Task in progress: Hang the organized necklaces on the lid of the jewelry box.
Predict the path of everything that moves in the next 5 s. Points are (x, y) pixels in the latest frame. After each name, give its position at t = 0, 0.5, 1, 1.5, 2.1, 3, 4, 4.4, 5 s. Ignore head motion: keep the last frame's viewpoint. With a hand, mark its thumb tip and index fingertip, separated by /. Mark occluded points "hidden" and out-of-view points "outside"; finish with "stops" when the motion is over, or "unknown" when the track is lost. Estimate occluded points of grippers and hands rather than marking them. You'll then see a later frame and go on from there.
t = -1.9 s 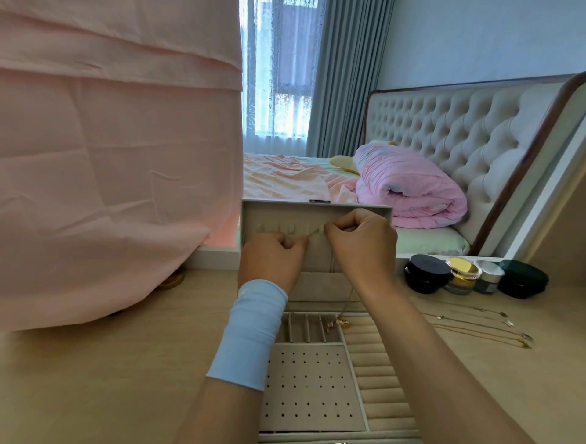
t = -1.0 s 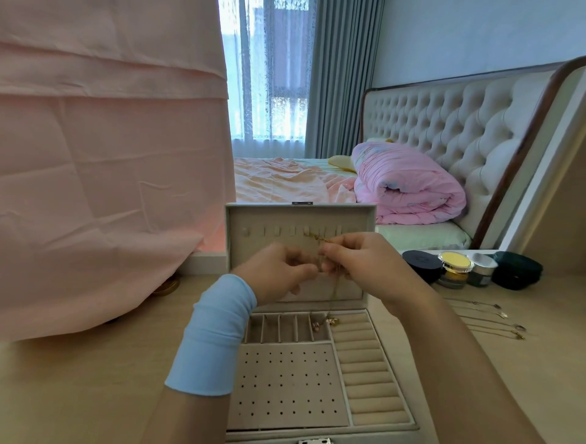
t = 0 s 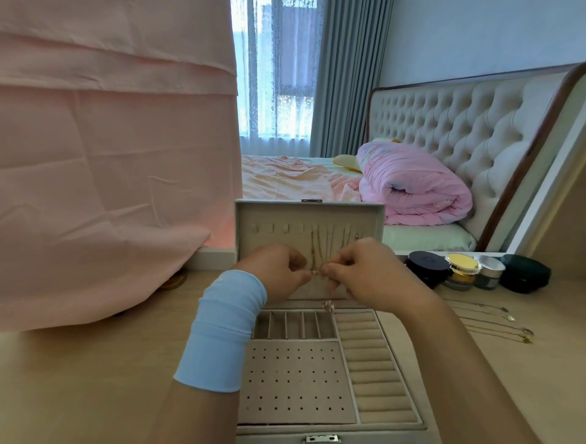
gold necklace with chunky charms: (317, 265) (310, 259) (315, 245) stops
gold necklace with small pendant: (494, 334) (494, 334) (494, 334) (494, 334) (480, 328) (452, 314) (304, 287) (324, 291) (295, 225)
left hand: (312, 269)/(306, 261) (312, 292)/(304, 287) (336, 272)/(331, 263) (430, 313)/(435, 305) (409, 309)/(409, 309) (337, 278)/(344, 286) (286, 266)/(321, 262) (292, 254)/(288, 261) (280, 224)/(277, 245)
right hand: (321, 265)/(330, 285) (311, 234)/(308, 241) (345, 263)/(338, 259) (440, 310)/(428, 311) (440, 319)/(429, 313) (405, 287)/(418, 308) (314, 276)/(297, 265) (313, 252)/(307, 262) (309, 217)/(309, 222)

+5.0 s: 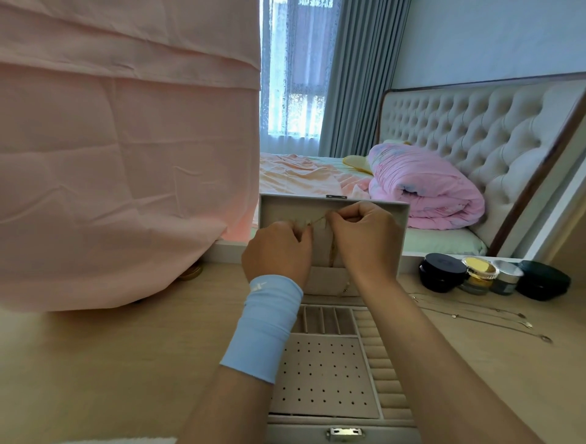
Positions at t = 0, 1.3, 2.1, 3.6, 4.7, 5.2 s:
gold necklace with small pendant: (322, 220) (334, 268) (321, 246) (322, 236) stops
silver necklace with round pendant: (485, 322) (485, 322) (485, 322) (419, 323) (397, 310) (340, 273)
left hand: (305, 219)/(300, 240) (318, 273)/(317, 258) (315, 277)/(315, 273) (420, 312)/(417, 312) (386, 271)/(395, 268) (312, 204)/(328, 207)
right hand: (333, 213)/(333, 218) (344, 291)/(353, 306) (324, 262)/(317, 260) (463, 326)/(448, 322) (413, 281)/(402, 288) (333, 237)/(322, 252)

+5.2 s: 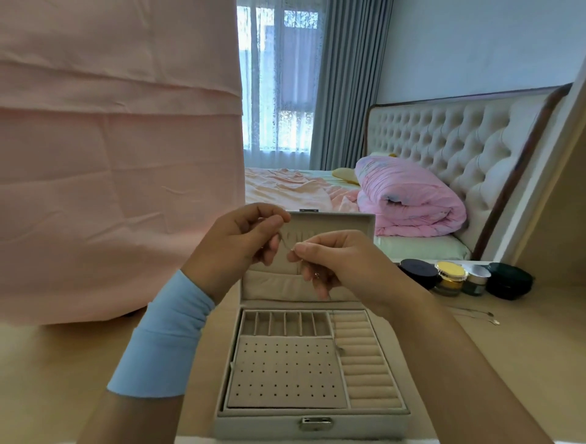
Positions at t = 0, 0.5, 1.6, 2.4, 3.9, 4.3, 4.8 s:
silver necklace with round pendant: (316, 279) (267, 308) (286, 302) (294, 288) (283, 264) (283, 275) (296, 256)
left hand: (279, 218)/(292, 220) (261, 245)/(264, 253) (261, 232)/(260, 251) (254, 234)/(256, 247) (257, 248)/(258, 261) (282, 279)/(286, 286) (312, 275)/(318, 279)
right hand: (298, 246)/(289, 260) (271, 270)/(265, 281) (281, 254)/(276, 266) (302, 252)/(300, 260) (292, 241)/(291, 247) (279, 255)/(271, 274) (298, 253)/(295, 260)

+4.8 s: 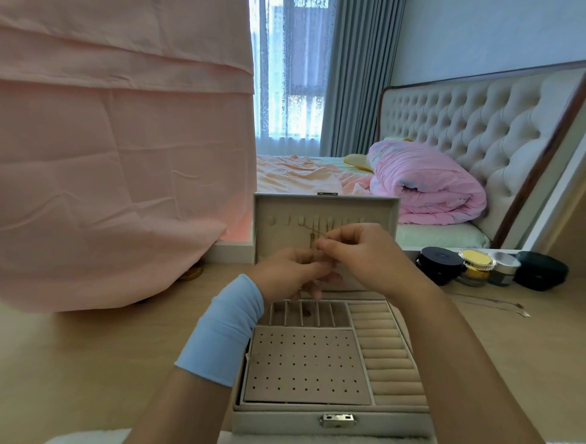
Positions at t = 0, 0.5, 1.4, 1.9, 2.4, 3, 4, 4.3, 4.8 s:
silver necklace with round pendant: (316, 243) (306, 266) (301, 243) (301, 236) stops
thin necklace with white pendant: (494, 307) (494, 307) (494, 307) (494, 307) (494, 307) (424, 298) (348, 296) (342, 256) (287, 225)
left hand: (333, 263)/(339, 267) (312, 258)/(313, 262) (292, 272)/(294, 263) (384, 280)/(383, 261) (418, 303)/(414, 291) (422, 294)/(431, 290) (359, 282)/(366, 292) (343, 264)/(346, 268) (271, 223)/(270, 243)
right hand: (318, 239)/(315, 246) (297, 276)/(303, 293) (303, 260)/(297, 254) (407, 266)/(398, 263) (458, 313)/(434, 284) (454, 304)/(437, 290) (372, 282)/(371, 297) (362, 251)/(356, 264) (299, 219)/(300, 227)

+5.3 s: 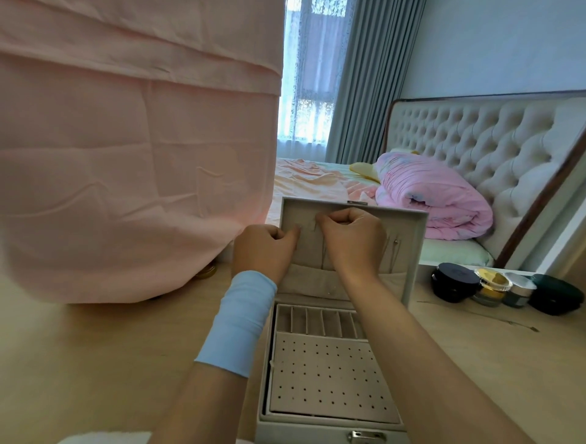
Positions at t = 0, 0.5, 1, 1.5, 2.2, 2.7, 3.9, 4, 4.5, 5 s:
thin necklace with white pendant: (309, 227) (307, 255) (315, 247) (315, 271) (314, 247) (308, 249) (310, 242) stops
thin necklace with small dark pendant: (490, 317) (490, 317) (490, 317) (490, 317) (490, 317) (490, 317) (490, 317) (490, 317) (439, 327) (450, 324)
left hand: (295, 223)/(288, 250) (308, 249)/(301, 268) (320, 263)/(325, 259) (330, 267)/(328, 273) (300, 280)/(306, 265) (302, 275)/(304, 263) (437, 319)/(432, 303) (436, 319)/(432, 311) (433, 318)/(428, 319) (460, 307)/(453, 312)
right hand: (320, 214)/(322, 220) (314, 239)/(307, 267) (326, 247)/(316, 257) (321, 289)/(313, 285) (325, 234)/(323, 250) (315, 266)/(304, 259) (464, 326)/(450, 301) (466, 326)/(451, 303) (477, 331)/(459, 324) (459, 317)/(458, 323)

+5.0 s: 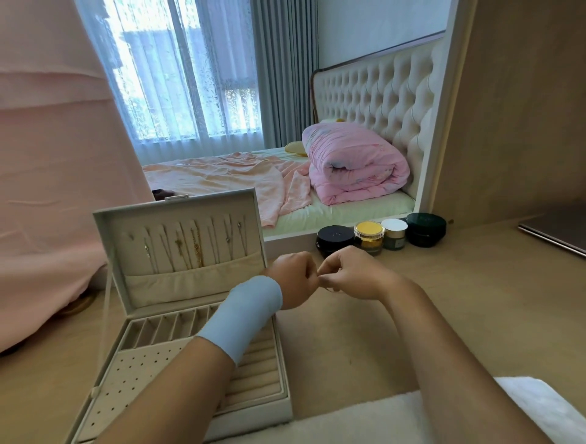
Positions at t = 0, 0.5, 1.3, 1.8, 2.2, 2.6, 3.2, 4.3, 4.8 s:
thin necklace with small dark pendant: (328, 286) (262, 301) (147, 282) (151, 299) (140, 297) (145, 296) (151, 282) (128, 253) (136, 290)
left hand: (314, 270)/(313, 276) (232, 274)/(241, 282) (103, 245)/(118, 237) (116, 275)/(122, 287) (113, 263)/(111, 284) (120, 264)/(107, 292) (118, 254)/(97, 279) (102, 253)/(106, 274) (106, 259)/(121, 262)
right hand: (317, 279)/(316, 285) (244, 279)/(247, 293) (113, 242)/(113, 261) (129, 272)/(128, 290) (119, 280)/(110, 287) (125, 282)/(113, 288) (146, 259)/(136, 276) (132, 247)/(134, 256) (123, 294)/(126, 303)

